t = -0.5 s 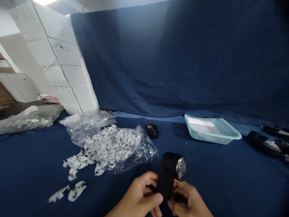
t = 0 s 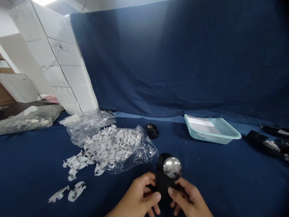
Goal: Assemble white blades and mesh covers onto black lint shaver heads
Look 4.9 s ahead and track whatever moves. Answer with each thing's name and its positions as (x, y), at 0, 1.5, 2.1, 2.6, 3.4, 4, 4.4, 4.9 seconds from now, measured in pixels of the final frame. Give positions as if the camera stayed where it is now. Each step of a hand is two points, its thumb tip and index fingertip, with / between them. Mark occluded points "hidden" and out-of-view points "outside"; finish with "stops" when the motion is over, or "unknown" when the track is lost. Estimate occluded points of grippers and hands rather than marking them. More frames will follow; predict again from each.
black lint shaver with metal mesh cover: (167, 177) (164, 180) (166, 184) stops
left hand: (165, 196)/(162, 188) (162, 192)/(163, 185) (165, 201)/(161, 190) (161, 205)/(160, 192) (156, 194)/(160, 185) (162, 197)/(162, 193) (162, 202)/(162, 195) (157, 206)/(162, 193)
right hand: (168, 188)/(167, 189) (166, 195)/(169, 193) (166, 200)/(169, 196) (166, 205)/(167, 194) (172, 196)/(169, 193) (166, 195)/(171, 197) (167, 196)/(169, 193) (172, 210)/(167, 192)

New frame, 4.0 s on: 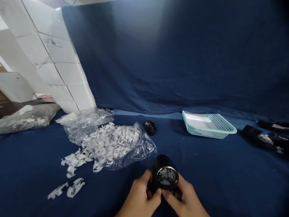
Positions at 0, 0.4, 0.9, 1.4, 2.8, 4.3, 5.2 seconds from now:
black lint shaver with metal mesh cover: (164, 175) (166, 176) (164, 176) (166, 177) (164, 175) (159, 168) (163, 168)
left hand: (159, 191)/(159, 187) (159, 195)/(159, 189) (154, 199)/(158, 186) (156, 200)/(158, 190) (156, 203)/(158, 190) (154, 171)/(156, 180) (167, 202)/(164, 174)
right hand: (162, 189)/(167, 190) (164, 190)/(165, 186) (168, 202)/(164, 186) (164, 190)/(162, 185) (161, 188)/(159, 180) (167, 167)/(164, 181) (166, 188)/(162, 188)

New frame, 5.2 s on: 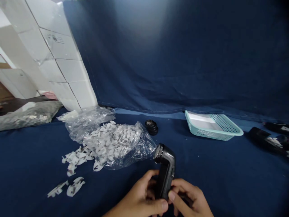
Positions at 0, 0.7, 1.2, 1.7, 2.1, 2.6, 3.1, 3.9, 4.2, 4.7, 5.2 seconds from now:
black lint shaver with metal mesh cover: (165, 171) (170, 174) (175, 184) (179, 193) (166, 175) (165, 178) (164, 181) (161, 174) (161, 174) (161, 172) (160, 174)
left hand: (169, 208)/(166, 177) (167, 215)/(168, 177) outside/(169, 178) outside/(171, 186) (169, 205)/(170, 180) (159, 185)/(166, 174) (158, 183)/(163, 176) (156, 175)/(163, 169) (156, 174)/(164, 170) (155, 176)/(162, 167) (158, 178)/(162, 170)
right hand: (168, 193)/(163, 191) (173, 189)/(176, 176) (175, 204)/(183, 167) (176, 208)/(180, 172) (174, 188)/(179, 162) (174, 187)/(176, 163) (176, 182)/(173, 164) (172, 200)/(172, 167) (168, 207)/(172, 167) (168, 205)/(172, 169) (166, 209)/(172, 171)

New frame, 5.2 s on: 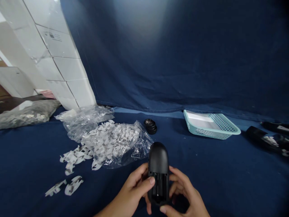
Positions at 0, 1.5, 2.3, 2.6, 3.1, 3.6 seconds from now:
black lint shaver with metal mesh cover: (158, 172) (161, 171) (166, 176) (167, 176) (166, 174) (166, 173)
left hand: (156, 176)/(160, 168) (161, 175)/(165, 169) (167, 187)/(164, 182) (168, 185)/(164, 182) (164, 174)/(163, 181) (163, 172)/(164, 178)
right hand: (164, 206)/(170, 169) (169, 198)/(170, 161) (170, 182)/(166, 181) (172, 181)/(168, 183) (172, 180)/(166, 178) (174, 184)/(168, 173)

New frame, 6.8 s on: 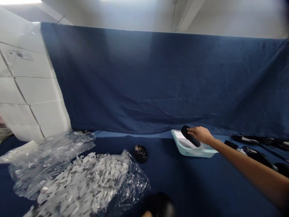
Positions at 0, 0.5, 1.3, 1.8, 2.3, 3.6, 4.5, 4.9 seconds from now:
black lint shaver body without mesh cover: (190, 136) outside outside outside outside outside outside outside
right hand: (188, 132)/(187, 130) (251, 206)/(233, 200) (187, 192)/(189, 201) outside/(188, 206) unknown

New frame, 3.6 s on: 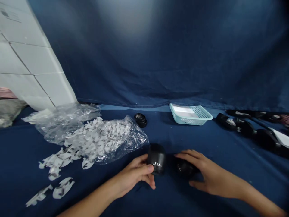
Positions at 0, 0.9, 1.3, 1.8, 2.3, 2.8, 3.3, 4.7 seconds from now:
black lint shaver with metal mesh cover: (156, 160) (159, 165) (158, 166) (159, 165) (153, 163) (153, 163) (154, 163) (151, 166)
black lint shaver body without mesh cover: (186, 167) (186, 179) (181, 178) (180, 178) (178, 174) (180, 175) (182, 176) (186, 160)
left hand: (155, 167)/(159, 164) (153, 170)/(161, 165) (153, 171)/(161, 166) (153, 170)/(161, 168) (143, 158)/(156, 171) (141, 155)/(155, 172) (143, 156)/(155, 173) (141, 153)/(154, 178)
right hand: (194, 178)/(176, 152) (200, 180)/(172, 166) (196, 177)/(169, 161) (191, 174)/(170, 159) (191, 175)/(173, 154) (188, 184)/(170, 156) (188, 186)/(168, 159) (191, 166)/(182, 144)

